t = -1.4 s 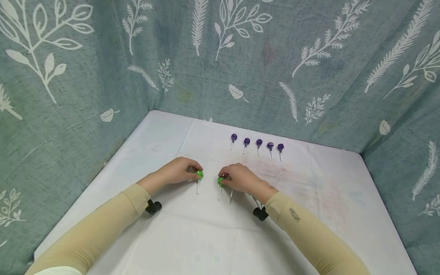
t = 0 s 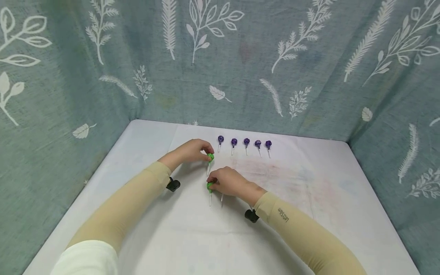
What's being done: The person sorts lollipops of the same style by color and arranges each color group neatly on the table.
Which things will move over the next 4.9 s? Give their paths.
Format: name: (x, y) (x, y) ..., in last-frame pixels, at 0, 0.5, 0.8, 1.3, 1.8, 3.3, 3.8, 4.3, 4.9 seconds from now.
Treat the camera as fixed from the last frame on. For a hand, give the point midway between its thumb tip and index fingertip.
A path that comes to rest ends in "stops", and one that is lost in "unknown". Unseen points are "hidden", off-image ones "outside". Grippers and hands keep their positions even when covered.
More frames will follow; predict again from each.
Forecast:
green lollipop: (210, 189) (210, 189) (211, 189) (210, 189) (211, 179) (232, 163) stops
left hand: (204, 157) (208, 155) (209, 155) (208, 156) (208, 156) (208, 157) (208, 154) (209, 158) (217, 180)
right hand: (201, 186) (202, 186) (202, 186) (202, 186) (202, 176) (223, 157) (225, 156) (233, 166) (237, 180)

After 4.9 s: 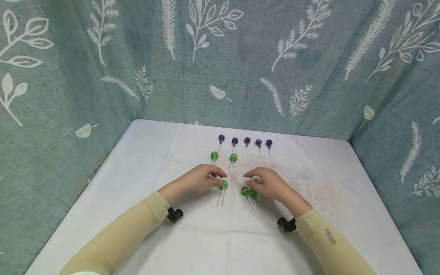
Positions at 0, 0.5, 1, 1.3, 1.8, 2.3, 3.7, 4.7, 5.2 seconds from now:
green lollipop: (223, 188) (224, 188) (225, 190) (231, 181) (247, 161) (251, 156) (249, 160) stops
green lollipop: (245, 193) (245, 193) (245, 194) (245, 194) (245, 194) (244, 194) (251, 178) (266, 163) (265, 163)
left hand: (217, 179) (218, 187) (219, 188) (224, 179) (238, 159) (243, 155) (241, 158) stops
right hand: (237, 179) (234, 188) (234, 190) (235, 190) (235, 190) (234, 190) (241, 174) (256, 158) (255, 158)

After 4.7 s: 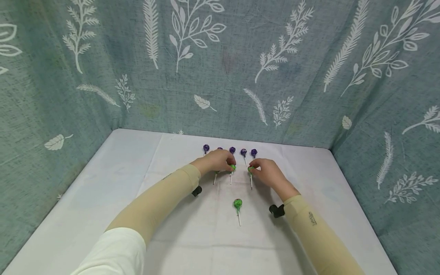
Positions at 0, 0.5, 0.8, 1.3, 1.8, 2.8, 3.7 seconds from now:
green lollipop: (238, 206) (238, 206) (238, 206) (238, 206) (238, 206) (248, 193) (262, 173)
right hand: (241, 168) (240, 168) (240, 167) (237, 172) (231, 190) (237, 188) (251, 167)

